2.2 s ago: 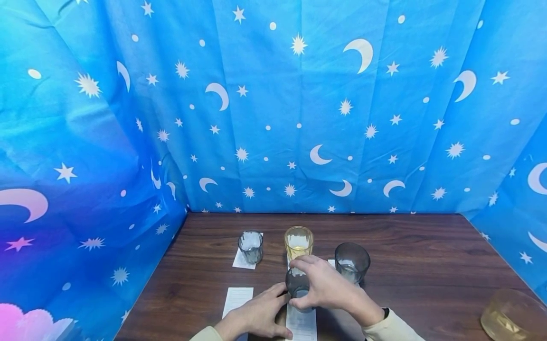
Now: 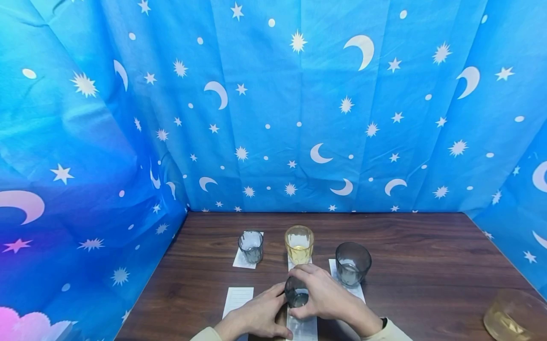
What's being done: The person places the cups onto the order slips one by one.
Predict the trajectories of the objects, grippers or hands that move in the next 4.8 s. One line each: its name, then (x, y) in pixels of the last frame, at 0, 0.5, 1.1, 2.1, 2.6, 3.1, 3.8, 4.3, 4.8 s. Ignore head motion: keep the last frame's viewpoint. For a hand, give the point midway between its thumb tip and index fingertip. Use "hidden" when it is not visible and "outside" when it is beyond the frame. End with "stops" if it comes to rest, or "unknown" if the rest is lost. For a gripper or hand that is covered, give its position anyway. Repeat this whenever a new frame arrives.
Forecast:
right hand: (292, 291) (292, 292) (291, 292) (322, 268) (358, 254) (379, 247) (413, 241) (438, 246) (455, 252)

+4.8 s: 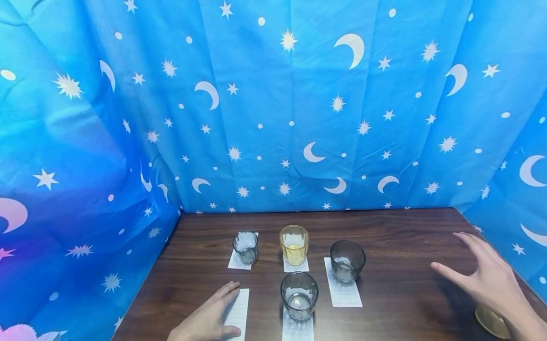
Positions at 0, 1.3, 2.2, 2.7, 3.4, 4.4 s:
amber glass cup: (495, 317) (495, 317) (495, 317) (495, 317) (495, 305) (425, 259)
right hand: (447, 247) (476, 263) (495, 273) (499, 277) (491, 280) (427, 241)

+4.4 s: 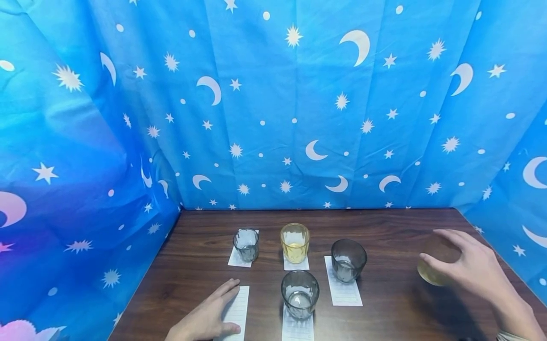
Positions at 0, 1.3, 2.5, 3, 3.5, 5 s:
amber glass cup: (440, 261) (364, 236) (293, 249) (272, 257) (251, 268) (232, 294)
right hand: (430, 242) (353, 225) (281, 243) (261, 254) (242, 266) (225, 290)

